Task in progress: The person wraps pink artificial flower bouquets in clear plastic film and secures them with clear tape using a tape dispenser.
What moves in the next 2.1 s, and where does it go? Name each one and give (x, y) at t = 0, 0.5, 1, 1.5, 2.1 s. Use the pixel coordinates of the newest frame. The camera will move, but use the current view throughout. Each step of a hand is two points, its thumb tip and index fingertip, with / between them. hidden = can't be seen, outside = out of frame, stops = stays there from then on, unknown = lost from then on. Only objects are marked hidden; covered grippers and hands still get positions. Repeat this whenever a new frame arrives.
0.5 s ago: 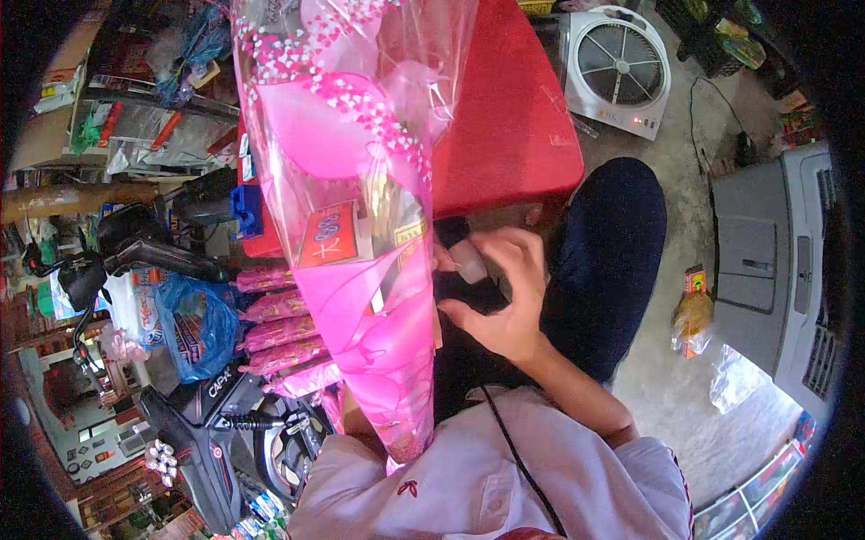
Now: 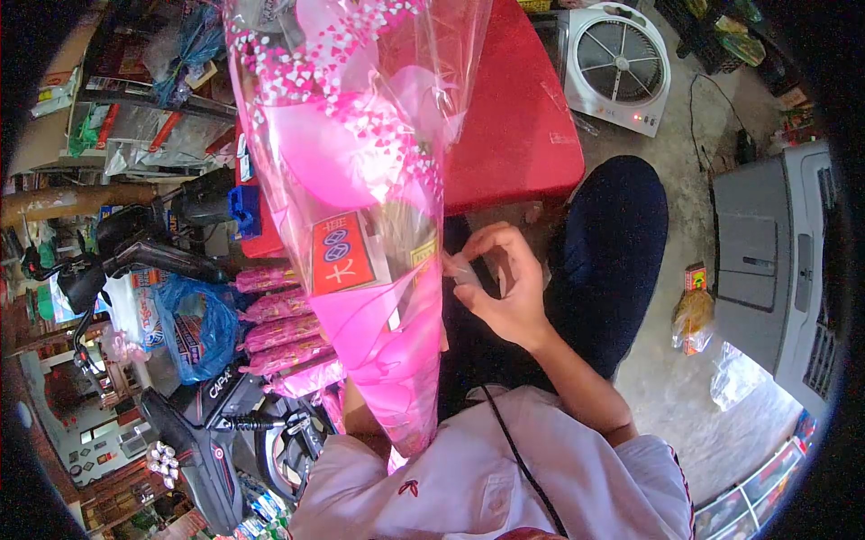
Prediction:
strip of clear tape: (462, 271) (462, 265) (482, 276) (522, 284) (519, 273)
right hand: (455, 289)/(476, 252) (453, 274)/(457, 277) (489, 289)/(501, 308) (542, 273)/(497, 270) (575, 252)/(530, 260)

